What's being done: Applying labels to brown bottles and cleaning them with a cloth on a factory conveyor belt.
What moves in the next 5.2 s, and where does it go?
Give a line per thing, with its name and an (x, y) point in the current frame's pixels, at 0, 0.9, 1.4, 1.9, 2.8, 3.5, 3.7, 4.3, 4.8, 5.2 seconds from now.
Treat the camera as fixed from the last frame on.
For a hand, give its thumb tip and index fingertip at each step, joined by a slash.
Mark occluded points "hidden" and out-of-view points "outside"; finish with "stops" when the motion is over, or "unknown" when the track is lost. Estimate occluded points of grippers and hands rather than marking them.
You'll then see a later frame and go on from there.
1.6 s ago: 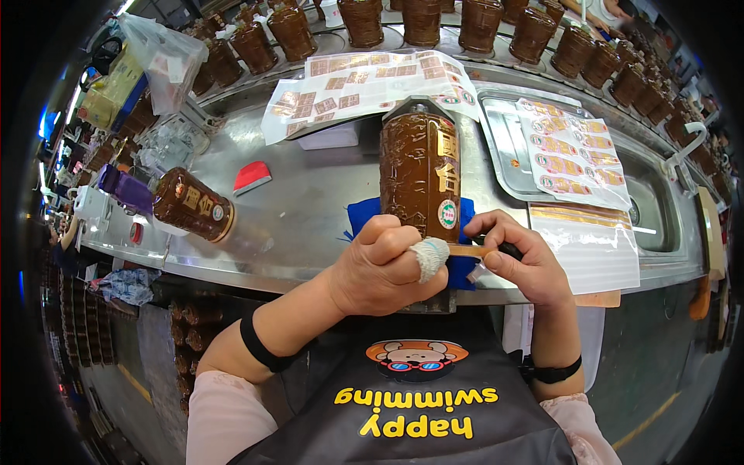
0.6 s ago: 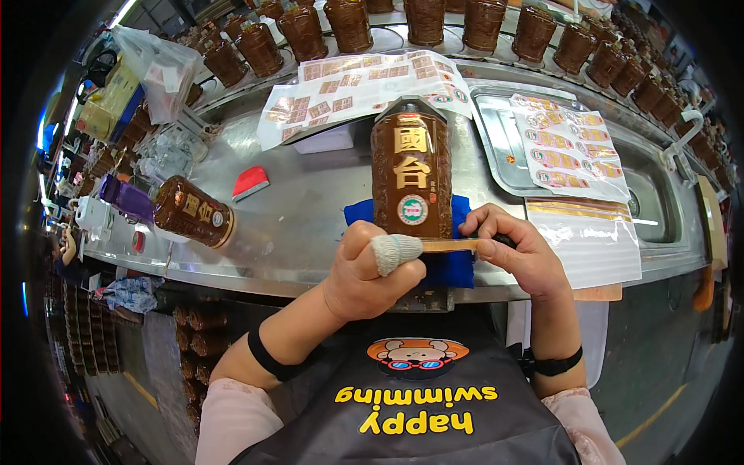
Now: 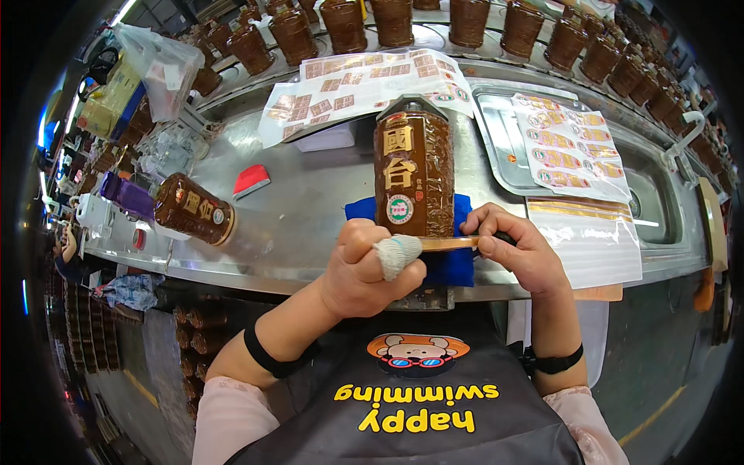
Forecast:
left hand: (404, 273)/(417, 271) (402, 270)/(413, 266) (407, 270)/(419, 269) (409, 272)/(422, 269) (424, 275)/(435, 265) (408, 272)/(421, 269) (418, 274)/(435, 270) (417, 277)/(435, 270) (427, 271)/(444, 267) (415, 270)/(430, 268)
right hand: (478, 244)/(484, 251) (486, 249)/(492, 255) (492, 250)/(496, 256) (488, 247)/(492, 254) (483, 253)/(489, 260) (474, 244)/(480, 253) (472, 243)/(483, 253) (468, 243)/(474, 252) (467, 243)/(471, 250) (465, 244)/(468, 250)

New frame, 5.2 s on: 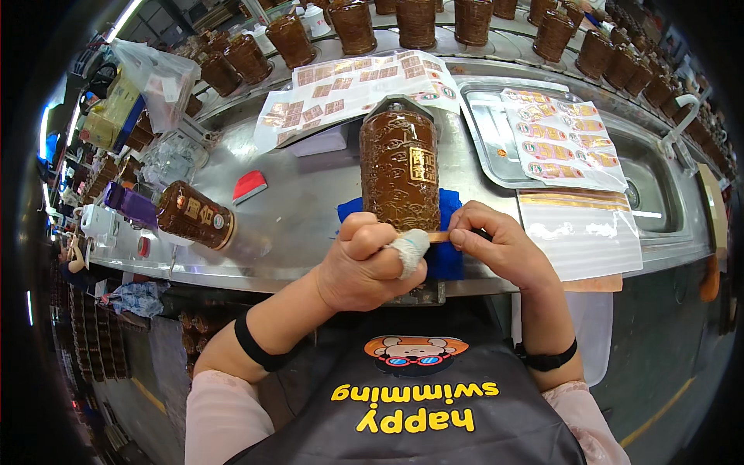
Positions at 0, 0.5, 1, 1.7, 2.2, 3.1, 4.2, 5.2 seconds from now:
thin gold label strip: (437, 237) (430, 238) (441, 236) (425, 237) (425, 237) (416, 246) (436, 243) (405, 239)
dark green scraper card: (480, 235) (478, 236) (479, 236) (497, 237) (478, 240) (484, 244) (491, 239) (477, 241)
left hand: (405, 265)/(418, 261) (398, 268)/(407, 261) (414, 269)/(429, 265) (388, 262)/(391, 234) (388, 259)/(393, 231) (388, 264)/(384, 225) (406, 255)/(418, 217) (395, 238)/(358, 186)
right hand: (453, 237)/(457, 244) (449, 240)/(456, 244) (450, 241)/(457, 244) (465, 241)/(474, 244) (460, 240)/(447, 224) (450, 259)/(463, 258) (462, 243)/(470, 246) (448, 249)/(459, 245)

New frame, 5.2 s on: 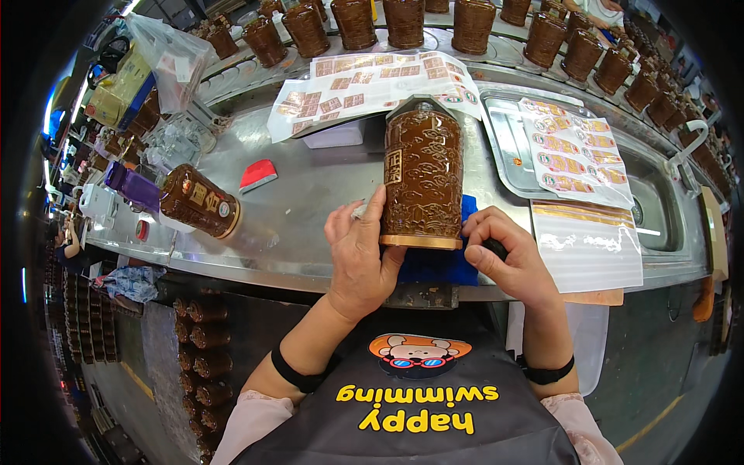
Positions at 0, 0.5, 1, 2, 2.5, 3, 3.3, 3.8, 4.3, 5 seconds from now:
right hand: (465, 254)/(476, 251) (454, 258)/(471, 250) stops

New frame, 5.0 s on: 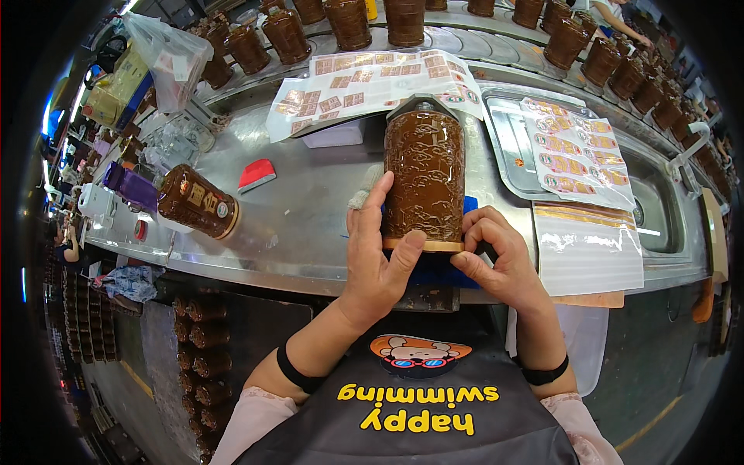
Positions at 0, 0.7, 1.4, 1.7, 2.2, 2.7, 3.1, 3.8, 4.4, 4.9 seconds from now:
thin gold label strip: (432, 246) (441, 246) (429, 245) (439, 245) (437, 243) (435, 243) (434, 243) (433, 243) (408, 242) (437, 244)
dark green scraper card: (486, 251) (486, 251) (524, 238) (475, 283) (469, 276) (470, 274) (470, 272) (474, 268) (466, 272) (469, 278)
left hand: (421, 234)/(386, 179) (433, 236)/(388, 177) (397, 239)/(385, 192) (418, 284)/(420, 247) (419, 282)/(424, 247) (432, 293)/(428, 243) (420, 240)/(399, 201) (423, 236)/(400, 194) (428, 240)/(402, 193) (423, 237)/(403, 196)
right hand: (451, 261)/(475, 254) (452, 261)/(475, 253) (506, 236)/(508, 216) (475, 271)/(472, 252) (468, 260)/(470, 246) (467, 254)/(468, 240) (467, 253)/(468, 241) (475, 251)/(476, 238) (464, 255)/(463, 242) (470, 261)/(470, 250)

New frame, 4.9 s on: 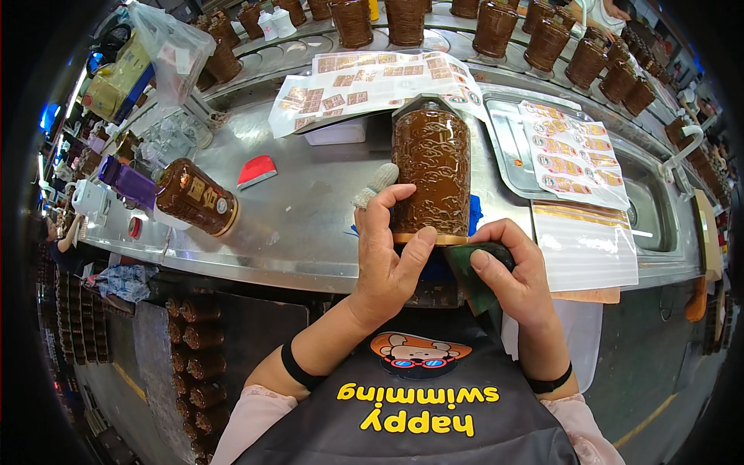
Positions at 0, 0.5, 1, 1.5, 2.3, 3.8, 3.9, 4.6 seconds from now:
left hand: (429, 233)/(409, 193) (431, 233)/(409, 191) (433, 233)/(408, 189) (417, 239)/(401, 205) (418, 246)/(408, 226) (426, 270)/(429, 236) (427, 270)/(429, 236) (422, 271)/(419, 226)

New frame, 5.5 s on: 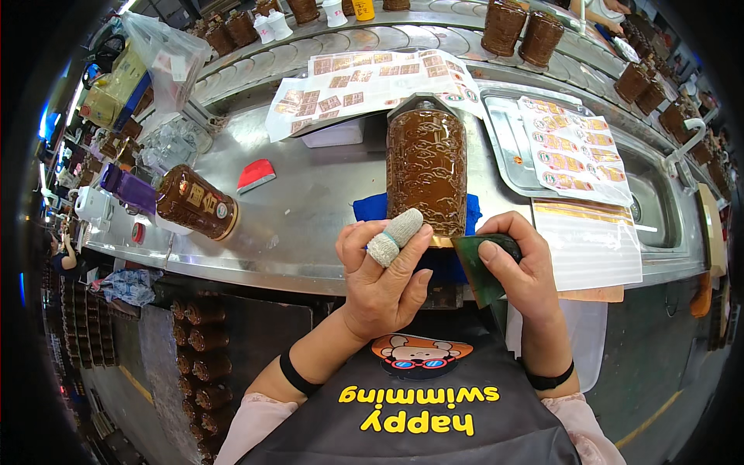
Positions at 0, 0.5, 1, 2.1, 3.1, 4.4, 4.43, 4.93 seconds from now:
dark green scraper card: (488, 263) (493, 262) (495, 248) (500, 234) (500, 233) (504, 235) (503, 236) (498, 239)
left hand: (426, 272)/(425, 230) (436, 267)/(443, 233) (450, 264)/(458, 231) (426, 246)/(409, 202) stops

